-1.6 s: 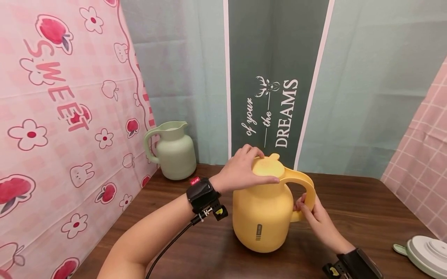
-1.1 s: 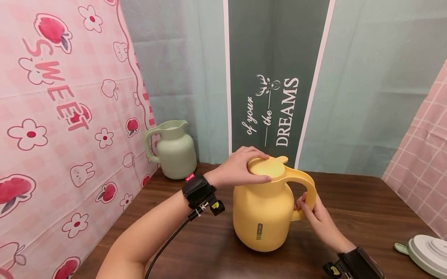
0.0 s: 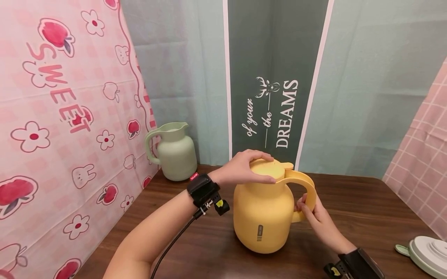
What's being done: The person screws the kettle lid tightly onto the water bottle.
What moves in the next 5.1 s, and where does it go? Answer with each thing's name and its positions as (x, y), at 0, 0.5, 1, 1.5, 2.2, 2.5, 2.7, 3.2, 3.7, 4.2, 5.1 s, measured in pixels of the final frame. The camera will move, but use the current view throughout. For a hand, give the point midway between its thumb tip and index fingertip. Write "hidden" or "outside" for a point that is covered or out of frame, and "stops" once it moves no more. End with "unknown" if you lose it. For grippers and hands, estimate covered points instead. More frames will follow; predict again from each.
yellow thermos jug: (264, 214) (264, 214) (264, 214) (264, 214) (264, 213) (264, 213) (264, 211) (265, 198) (266, 188) (266, 176) (265, 164)
yellow jug lid: (269, 170) (268, 170) (268, 170) (266, 168) (266, 168) (266, 168) (266, 166) (268, 157) (269, 149) (268, 140) (268, 131)
left hand: (280, 172) (279, 173) (280, 173) (265, 172) (240, 222) (245, 222) (245, 219) (249, 206) (251, 195) (253, 188) (256, 174)
right hand: (307, 203) (307, 204) (307, 204) (306, 204) (294, 241) (287, 236) (286, 233) (285, 219) (286, 207) (283, 203) (279, 188)

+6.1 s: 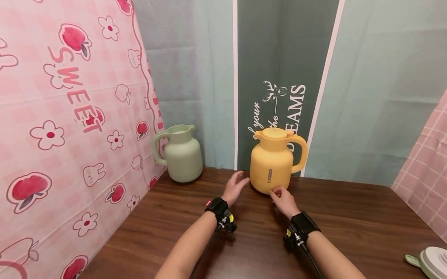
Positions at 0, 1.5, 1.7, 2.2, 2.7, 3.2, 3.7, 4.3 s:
green thermos jug: (182, 156) (182, 156) (182, 156) (183, 155) (184, 156) (186, 156) (185, 158) (189, 163)
left hand: (250, 176) (162, 155) (162, 154) (158, 153) (156, 154) (168, 159) (172, 162) (175, 164)
right hand: (278, 195) (253, 213) (255, 212) (258, 213) (260, 213) (260, 216) stops

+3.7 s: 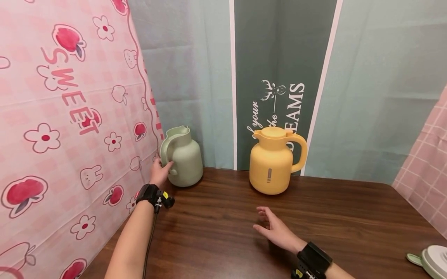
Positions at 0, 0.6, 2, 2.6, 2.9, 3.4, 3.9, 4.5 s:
green thermos jug: (184, 159) (188, 164) (220, 189) (234, 204) (241, 210) (250, 220) (262, 229) (265, 229)
left hand: (170, 163) (174, 165) (198, 184) (209, 192) (213, 196) (222, 202) (232, 206) (235, 207)
right hand: (260, 219) (259, 218) (262, 211) (266, 207) (272, 208) (280, 215) (291, 223) (308, 220)

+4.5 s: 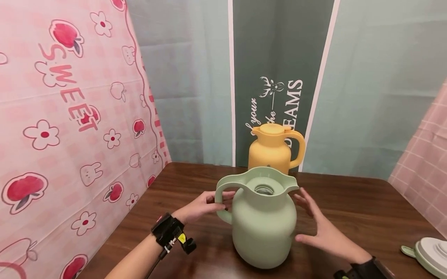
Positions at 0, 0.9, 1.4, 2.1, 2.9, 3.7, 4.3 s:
green and white jug lid: (433, 256) (433, 256) (429, 251) (426, 247) (379, 194) (332, 164) (297, 148)

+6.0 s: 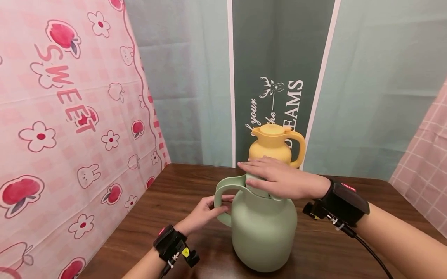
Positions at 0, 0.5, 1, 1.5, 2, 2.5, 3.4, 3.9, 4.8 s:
right hand: (247, 176) (270, 177) (271, 182) (268, 179) (261, 177) (260, 178) (262, 179) (264, 185) (263, 181)

